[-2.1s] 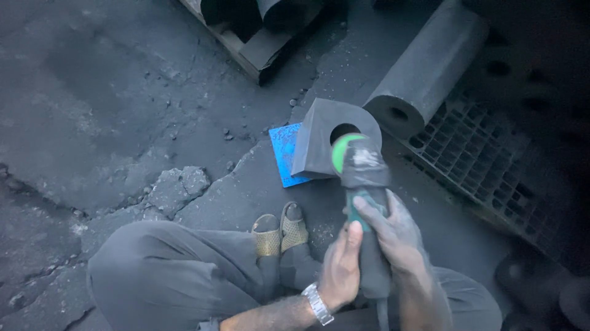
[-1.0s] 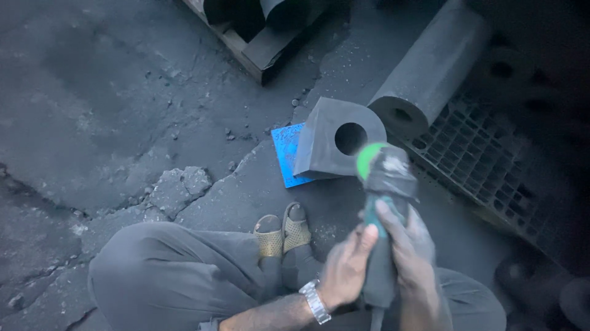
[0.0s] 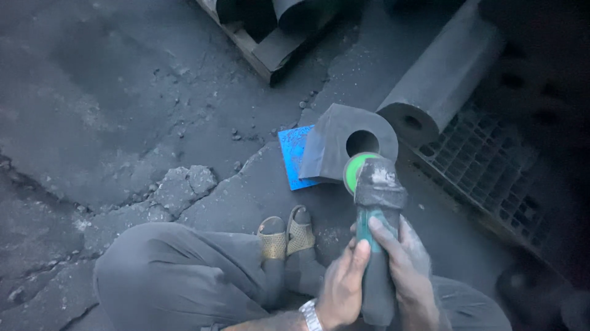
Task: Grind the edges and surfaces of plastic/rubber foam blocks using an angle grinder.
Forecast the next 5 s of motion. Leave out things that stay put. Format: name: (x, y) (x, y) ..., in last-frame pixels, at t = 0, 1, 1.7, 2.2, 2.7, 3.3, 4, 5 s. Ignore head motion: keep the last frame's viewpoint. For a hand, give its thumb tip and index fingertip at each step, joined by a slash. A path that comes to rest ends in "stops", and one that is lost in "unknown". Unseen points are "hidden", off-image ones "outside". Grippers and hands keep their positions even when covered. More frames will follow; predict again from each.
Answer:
angle grinder with green disc: (377, 223) (368, 215) (399, 220) (401, 235) (393, 232) (378, 227) (451, 255) (408, 254)
dark D-shaped foam block with hole: (347, 143) (347, 143) (347, 143) (347, 143) (347, 143) (347, 143) (347, 143) (343, 167)
left hand: (359, 246)/(370, 237) (352, 237)/(370, 233) (382, 255)/(387, 236) (380, 254)/(389, 251) (372, 251)/(379, 245) (364, 246)/(376, 242) (395, 209)/(364, 166) (330, 191)/(338, 181)
right hand: (377, 220)/(367, 217) (370, 213)/(364, 208) (399, 216)/(389, 211) (399, 231)/(391, 226) (390, 229)/(382, 223) (378, 221)/(374, 216) (465, 253)/(450, 240) (411, 248)/(396, 238)

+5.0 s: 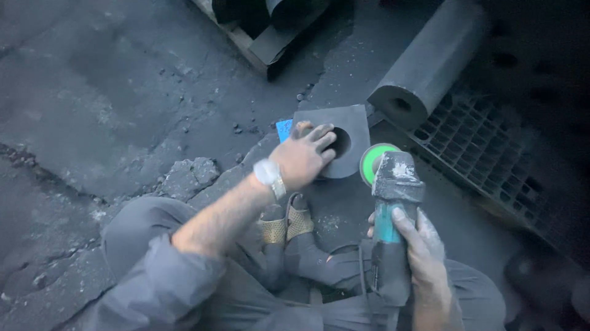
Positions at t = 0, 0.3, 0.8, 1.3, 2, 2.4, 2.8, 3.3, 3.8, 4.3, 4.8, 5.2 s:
angle grinder with green disc: (395, 217) (395, 212) (374, 220) (358, 218) (382, 222) (370, 213) (365, 209) (369, 210) (389, 202) (397, 220) (389, 194) (385, 195)
left hand: (320, 164)/(329, 154) (379, 253)/(363, 253) (373, 267)/(370, 253) (359, 267)/(359, 245) (371, 268)/(363, 248) (367, 267)/(364, 245) (366, 257)/(362, 240) (368, 260)/(364, 243) (382, 262)/(382, 241) (400, 265)/(390, 255) (384, 253)/(395, 230) (385, 244)/(384, 221)
right hand: (396, 210)/(384, 205) (396, 204)/(387, 201) (366, 216)/(365, 208) (349, 216)/(354, 205) (372, 213)/(368, 208) (361, 206)/(358, 203) (362, 200)/(361, 199) (362, 202)/(362, 200) (379, 195)/(376, 190) (405, 204)/(398, 208) (388, 178)/(379, 184) (383, 179)/(381, 184)

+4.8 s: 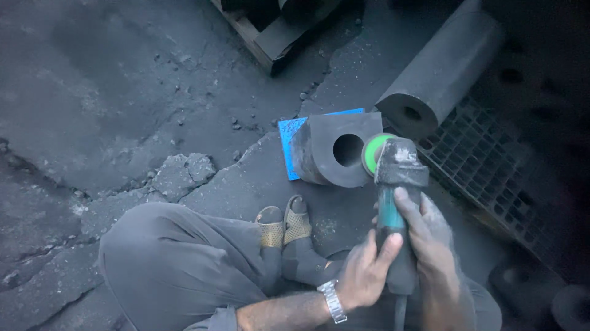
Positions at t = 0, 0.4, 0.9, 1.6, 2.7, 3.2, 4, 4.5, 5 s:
angle grinder with green disc: (398, 206) (393, 206) (399, 219) (378, 225) (365, 215) (449, 266) (421, 252) (423, 234) (381, 235)
dark D-shaped foam block with hole: (337, 149) (337, 149) (337, 149) (337, 149) (337, 149) (337, 149) (362, 158) stops
left hand: (387, 264)/(401, 242) (389, 255)/(389, 232) (395, 265)/(389, 246) (379, 269)/(368, 246) (368, 266)/(363, 245) (395, 204)/(362, 163) (326, 182)/(347, 167) (416, 279)/(389, 286) (383, 286)/(382, 268)
right hand: (401, 192)/(389, 195) (396, 192)/(390, 195) (404, 206)/(392, 211) (370, 217)/(375, 214) (357, 201)/(364, 198) (464, 264)/(448, 250) (420, 246)/(414, 237) (420, 226)/(415, 219) (370, 236)/(386, 222)

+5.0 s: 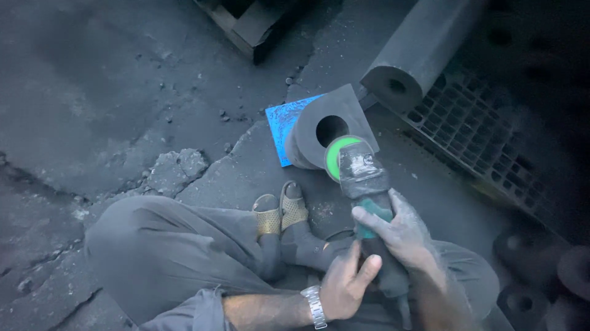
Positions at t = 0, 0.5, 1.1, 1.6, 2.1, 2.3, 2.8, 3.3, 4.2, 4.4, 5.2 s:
angle grinder with green disc: (372, 211) (375, 217) (362, 211) (359, 207) (433, 217) (399, 217) (433, 201) (437, 226) (414, 185) (412, 183) (412, 175)
dark D-shaped foam block with hole: (331, 130) (331, 130) (331, 130) (331, 130) (331, 130) (331, 130) (331, 130) (349, 136) (333, 137) stops
left hand: (375, 260)/(376, 243) (378, 267)/(374, 249) (367, 261)/(357, 246) (363, 255)/(365, 231) (418, 262)/(400, 260) (400, 261)/(388, 254) (403, 226)/(388, 208) (358, 174)/(355, 144) (416, 236)/(402, 242) (414, 234)/(407, 235) (415, 225)/(398, 232)
right hand: (360, 212)/(377, 198) (365, 217)/(382, 208) (348, 214)/(359, 200) (347, 213)/(363, 201) (432, 205)/(430, 201) (397, 214)/(397, 205) (437, 190)/(427, 189) (448, 217)/(434, 212) (406, 181)/(407, 174) (401, 180)/(404, 173) (398, 170)/(403, 162)

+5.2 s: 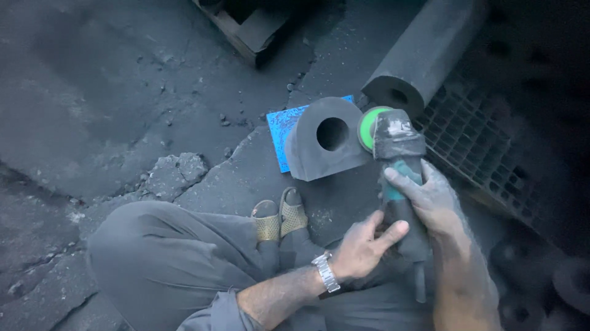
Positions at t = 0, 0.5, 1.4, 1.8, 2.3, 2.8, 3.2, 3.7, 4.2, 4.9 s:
angle grinder with green disc: (401, 178) (397, 195) (390, 206) (369, 200) (388, 200) (388, 198) (384, 197) (383, 202) (393, 191) (400, 215)
left hand: (404, 228)/(388, 235) (401, 247)/(391, 243) (392, 255)/(380, 251) (378, 252)/(366, 238) (391, 248)/(385, 245) (391, 246)/(386, 245) (389, 246)/(383, 245) (390, 267)/(379, 239) (396, 241)/(381, 240) (401, 268)/(383, 253)
right hand: (388, 173)/(393, 165) (387, 189)/(392, 180) (378, 202)/(380, 198) (351, 206)/(366, 191) (378, 196)/(380, 187) (377, 194)/(387, 186) (372, 198)/(385, 186) (366, 209)/(389, 187) (380, 190)/(387, 181) (395, 208)/(400, 200)

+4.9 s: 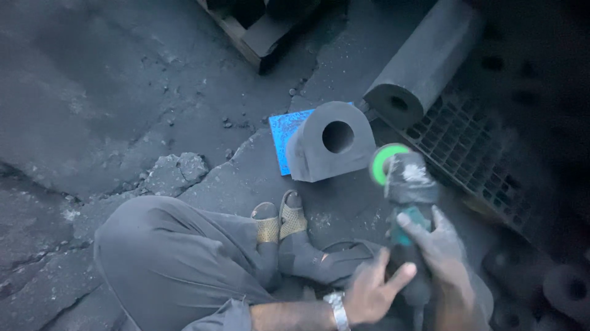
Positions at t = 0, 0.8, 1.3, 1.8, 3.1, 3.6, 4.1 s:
angle grinder with green disc: (409, 220) (403, 216) (418, 217) (440, 242) (432, 239) (425, 239) (371, 170)
dark D-shaped foam block with hole: (330, 143) (330, 143) (330, 143) (330, 143) (347, 142) stops
left hand: (410, 272)/(389, 257) (405, 264)/(388, 250) (408, 261)/(393, 254) (410, 183)/(403, 145) (372, 148)/(354, 114) (412, 242)/(394, 223) (355, 214)/(364, 194)
right hand: (405, 212)/(408, 205) (398, 209)/(399, 202) (406, 214)/(409, 206) (459, 236)/(438, 233) (446, 231)/(426, 228) (433, 235)/(418, 232) (371, 166)/(366, 159)

